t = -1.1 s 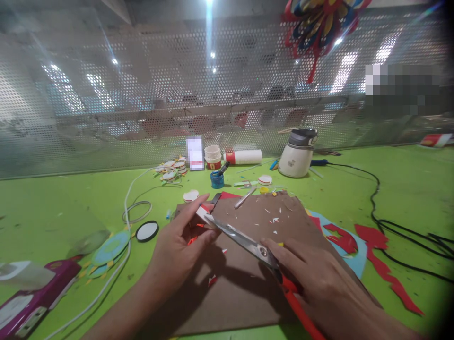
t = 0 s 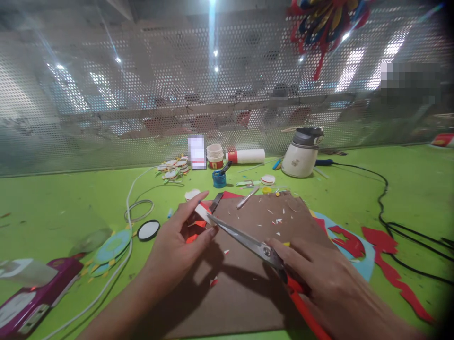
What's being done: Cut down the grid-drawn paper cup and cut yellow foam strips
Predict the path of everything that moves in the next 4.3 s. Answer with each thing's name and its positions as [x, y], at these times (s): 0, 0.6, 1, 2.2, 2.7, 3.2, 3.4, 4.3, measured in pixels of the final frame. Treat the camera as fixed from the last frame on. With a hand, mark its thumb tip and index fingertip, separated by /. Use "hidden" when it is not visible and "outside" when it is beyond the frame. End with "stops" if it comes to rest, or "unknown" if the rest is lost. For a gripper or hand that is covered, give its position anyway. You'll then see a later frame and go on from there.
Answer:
cut-down red and white paper cup: [204, 213] [207, 218] [204, 223] [191, 242] [195, 241] [197, 239] stops
left hand: [216, 224]/[207, 194] [216, 225]/[214, 208] [202, 219]/[213, 202] [188, 204]/[201, 264] [195, 205]/[207, 254] [194, 205]/[215, 251] stops
right hand: [304, 280]/[269, 257] [285, 262]/[275, 269] [285, 270]/[269, 260] [296, 263]/[265, 241] [292, 268]/[264, 246] [299, 272]/[265, 249] [297, 271]/[264, 248] [295, 272]/[267, 251]

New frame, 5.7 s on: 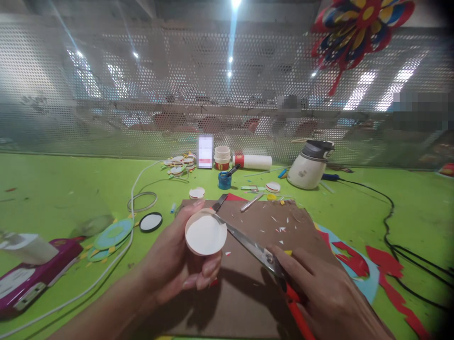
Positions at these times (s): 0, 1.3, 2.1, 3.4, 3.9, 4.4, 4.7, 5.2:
cut-down red and white paper cup: [206, 232] [207, 233] [203, 225] [215, 217] [206, 210] [210, 212] stops
large scissors with red and yellow handles: [270, 260] [270, 261] [279, 244] [282, 253] [268, 262] stops
left hand: [204, 202]/[220, 245] [206, 205]/[216, 247] [208, 199]/[214, 225] [228, 229]/[220, 199] [219, 226]/[212, 196] [214, 226]/[217, 195] [213, 226]/[217, 194] [216, 229]/[216, 193]
right hand: [297, 283]/[268, 254] [289, 281]/[270, 257] [300, 265]/[276, 241] [285, 268]/[269, 256] [308, 293]/[268, 258] [307, 296]/[270, 261] [308, 293]/[269, 259] [307, 291]/[267, 259]

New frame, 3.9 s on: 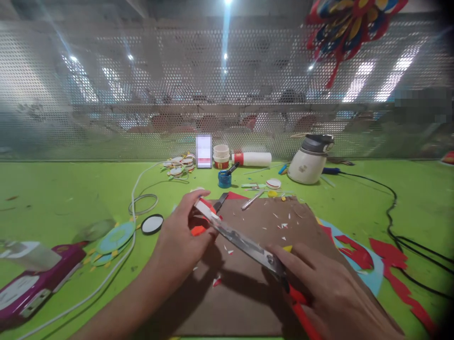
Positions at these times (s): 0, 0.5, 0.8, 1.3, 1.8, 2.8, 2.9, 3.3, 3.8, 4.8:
cut-down red and white paper cup: [206, 210] [210, 212] [212, 215] [212, 215] [213, 218] stops

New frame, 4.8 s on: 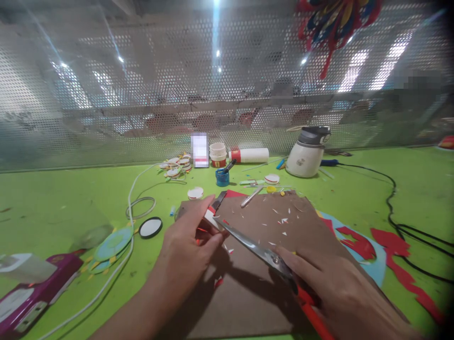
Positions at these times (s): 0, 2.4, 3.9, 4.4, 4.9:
cut-down red and white paper cup: [213, 218] [214, 215] [213, 216] [223, 230] [232, 226]
large scissors with red and yellow handles: [275, 260] [285, 244] [268, 248] [267, 259] [267, 259]
left hand: [221, 228]/[217, 199] [228, 225]/[212, 203] [227, 225]/[215, 201] [238, 242]/[226, 223] unknown
right hand: [310, 279]/[271, 252] [296, 252]/[279, 249] [283, 248]/[272, 237] [256, 259]/[243, 237] [249, 233]/[238, 228]

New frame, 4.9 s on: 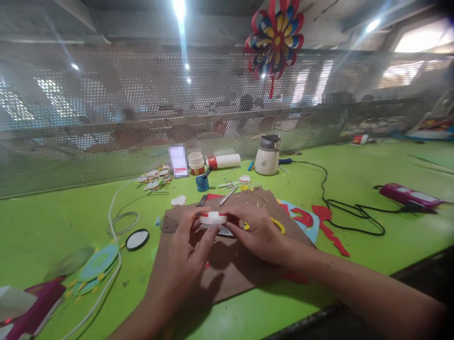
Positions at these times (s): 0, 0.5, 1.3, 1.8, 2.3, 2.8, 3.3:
cut-down red and white paper cup: [213, 218] [218, 220] [220, 221] [218, 222] [212, 220] [192, 210] [187, 208]
right hand: [226, 221]/[217, 219] [230, 222]/[220, 218] [232, 224]/[223, 218] [229, 231]/[217, 224] [229, 233]/[217, 219] [258, 239]/[239, 228] [260, 242]/[250, 239]

